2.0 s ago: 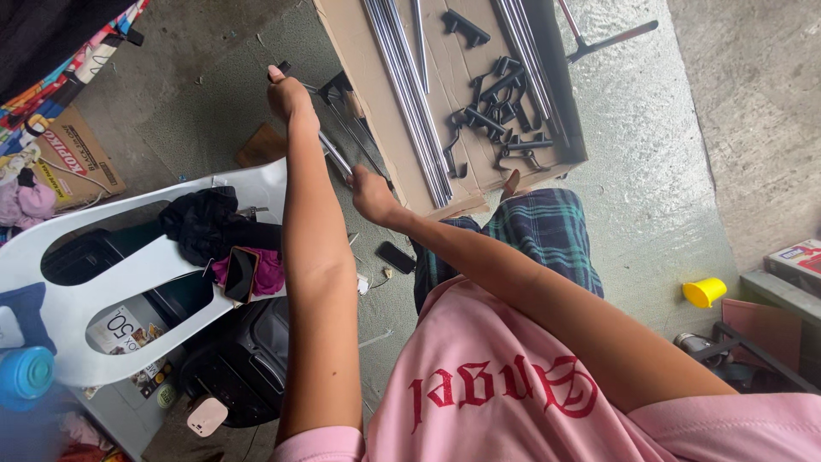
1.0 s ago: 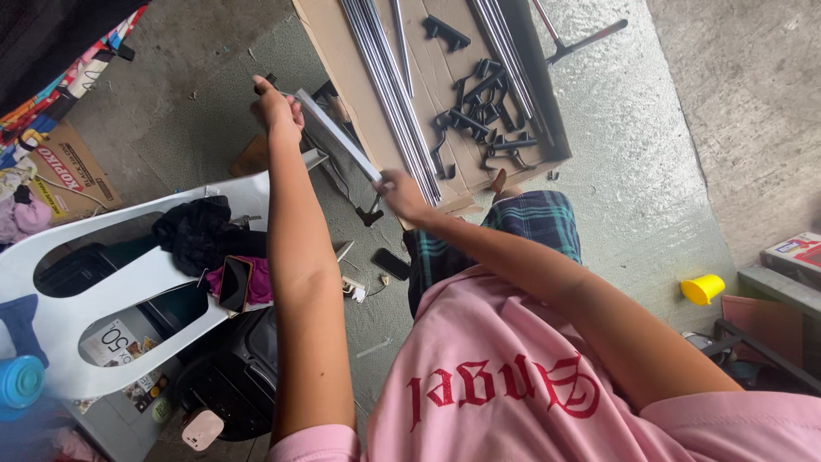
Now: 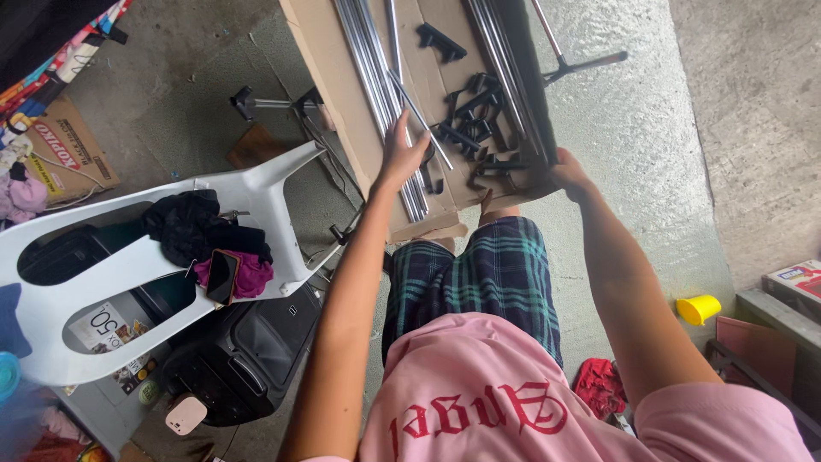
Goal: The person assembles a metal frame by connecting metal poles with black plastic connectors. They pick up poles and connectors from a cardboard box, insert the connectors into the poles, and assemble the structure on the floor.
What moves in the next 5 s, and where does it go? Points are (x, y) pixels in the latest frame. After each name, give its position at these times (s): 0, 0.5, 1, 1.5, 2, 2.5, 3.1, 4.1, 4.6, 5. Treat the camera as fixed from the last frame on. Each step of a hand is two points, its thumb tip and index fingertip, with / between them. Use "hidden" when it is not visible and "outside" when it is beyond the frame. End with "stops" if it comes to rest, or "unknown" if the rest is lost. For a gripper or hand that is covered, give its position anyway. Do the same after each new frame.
cardboard parts box: (430, 96) (378, 117) (383, 132) (381, 142) (382, 147) (383, 150) stops
left hand: (421, 134)/(398, 109) (362, 160)/(377, 152) (374, 183)/(357, 171) (366, 187)/(357, 185) (368, 200)/(362, 199) (372, 208)/(368, 206) stops
right hand: (535, 165)/(545, 146) (435, 246)/(452, 195) (400, 254)/(389, 217) (402, 251)/(384, 222) (405, 252)/(384, 224) (416, 239)/(393, 207) (440, 250)/(438, 207) (451, 238)/(447, 198) stops

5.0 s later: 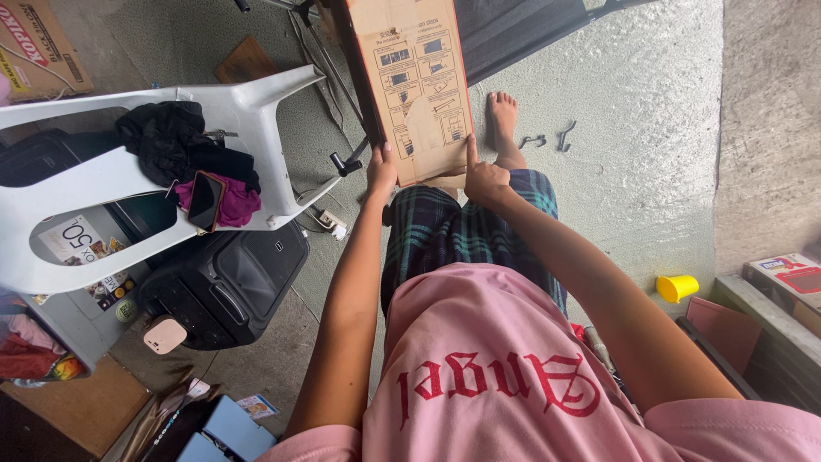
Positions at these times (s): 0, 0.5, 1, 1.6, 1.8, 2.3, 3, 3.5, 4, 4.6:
cardboard parts box: (408, 77) (412, 77) (402, 77) (401, 77) (401, 76) (404, 76) (467, 65) outside stops
left hand: (388, 143)/(385, 140) (393, 145)/(389, 142) (383, 143)/(380, 142) (384, 144)/(381, 141) (384, 144)/(382, 142) (385, 144)/(382, 141) (537, 131)/(543, 109) (397, 167)/(396, 150) (363, 170)/(361, 149) (362, 168)/(359, 148)
right hand: (474, 179)/(479, 133) (475, 181)/(480, 134) (468, 180)/(458, 136) (470, 176)/(457, 134) (472, 177)/(465, 133) (470, 176)/(458, 132) (560, 86)/(586, 54) (526, 81)/(519, 64) (408, 113)/(397, 88) (454, 88)/(443, 73)

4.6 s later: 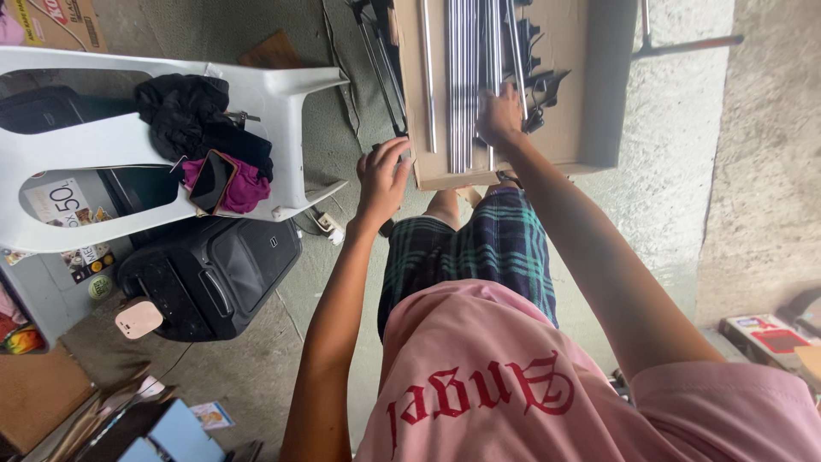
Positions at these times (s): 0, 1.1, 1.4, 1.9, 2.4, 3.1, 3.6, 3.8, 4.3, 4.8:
black plastic connector: hidden (347, 2) outside (323, 2) outside (702, 78) (638, 69) (631, 66) (647, 65) (655, 60)
left hand: (401, 159)/(403, 140) (365, 18)/(363, 11) (365, 31)/(368, 32) (365, 22)/(363, 21) (361, 23)/(351, 19) (577, 91)/(582, 72) (622, 87)/(629, 71) (624, 84)/(632, 61) (636, 78)/(645, 62) (625, 84)/(630, 60)
right hand: (487, 111)/(478, 96) (350, 9)/outside (363, 10)/(335, 19) (340, 21)/(323, 8) outside (716, 68)/(694, 75) (641, 66)/(646, 66) (638, 64)/(645, 66) (651, 63)/(643, 71) (663, 51)/(654, 60)

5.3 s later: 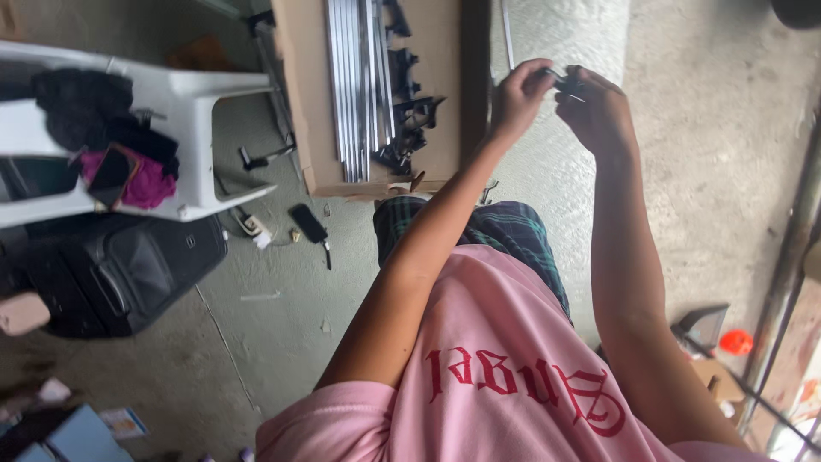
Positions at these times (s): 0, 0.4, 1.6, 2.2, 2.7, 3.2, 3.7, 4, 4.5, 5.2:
black plastic connector: (564, 83) (533, 91) (557, 83) (545, 82) (549, 77) (541, 86) (536, 110) (546, 90) (541, 97) (556, 117)
left hand: (554, 74)/(552, 60) (551, 83)/(536, 83) (537, 100)/(540, 69) (532, 93)/(543, 79) (542, 100)/(546, 79) (538, 100)/(544, 91) (519, 99)/(523, 91) (533, 89)/(531, 78) (524, 103)/(519, 100) (426, 115)/(422, 107)
right hand: (583, 69)/(569, 68) (545, 98)/(544, 76) (574, 71)/(558, 99) (566, 55)/(543, 84) (543, 90)/(535, 79) (533, 98)/(534, 90) (533, 118)/(527, 99) (544, 81)/(543, 85) (532, 90)/(528, 91) (562, 77)/(581, 74)

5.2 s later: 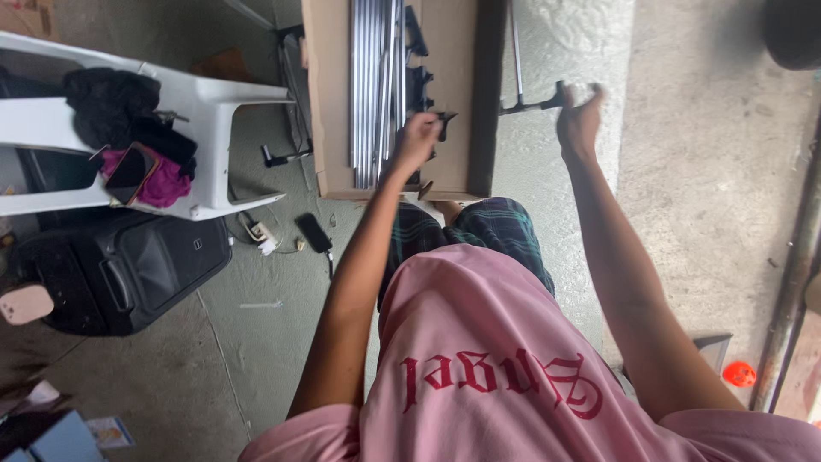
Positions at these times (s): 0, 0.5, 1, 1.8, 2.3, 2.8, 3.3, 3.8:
long metal pole: hidden hidden (432, 85) (473, 145) (474, 133) (468, 127) (446, 147) (415, 146)
left hand: (440, 122)/(436, 115) (291, 178)/(285, 167) (314, 183)/(312, 170) (314, 181)/(311, 165) (315, 180)/(315, 168) (313, 177)/(315, 163) (348, 175)/(341, 143) (496, 135)/(497, 122)
right hand: (567, 88)/(584, 86) (403, 163)/(397, 154) (428, 162)/(432, 144) (553, 138)/(545, 128) (552, 113)/(540, 112) (540, 117)/(529, 111) (584, 110)/(581, 89) (538, 131)/(538, 112)

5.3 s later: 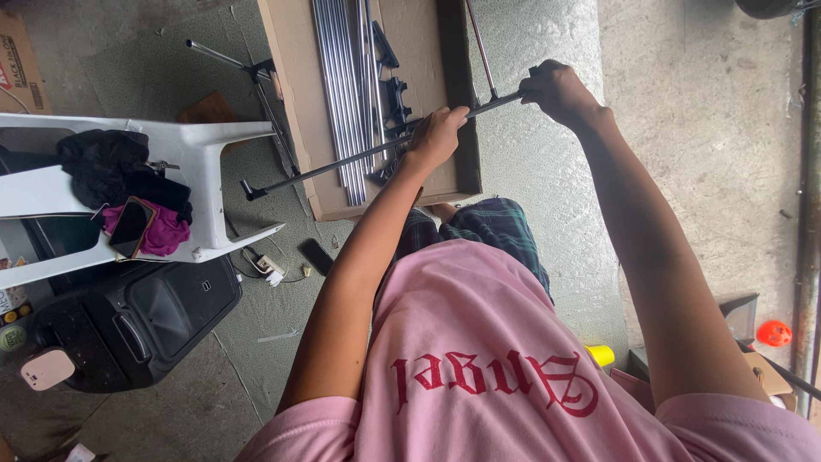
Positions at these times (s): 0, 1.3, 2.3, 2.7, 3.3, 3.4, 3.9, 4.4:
black plastic connector: (532, 80) (531, 80) (524, 81) (516, 84) (530, 76) (534, 75) (547, 59) outside
long metal pole: (391, 145) (391, 146) (389, 145) (380, 147) (402, 138) (404, 134) (410, 114) (426, 77)
partly assembled metal rack frame: (273, 122) (273, 122) (273, 122) (273, 122) (269, 131) (268, 125) (277, 97) (286, 98)
left hand: (461, 119)/(465, 111) (460, 119)/(464, 109) (458, 117)/(464, 107) (457, 117)/(465, 109) (279, 180)/(258, 181) (279, 173)/(258, 173) (281, 148)/(260, 145) (301, 154)/(303, 153)
right hand: (523, 98)/(520, 90) (521, 95)/(517, 89) (513, 99)/(509, 92) (506, 98)/(502, 91) (521, 77)/(520, 77) (527, 77)/(526, 78) (545, 58)/(542, 60) outside

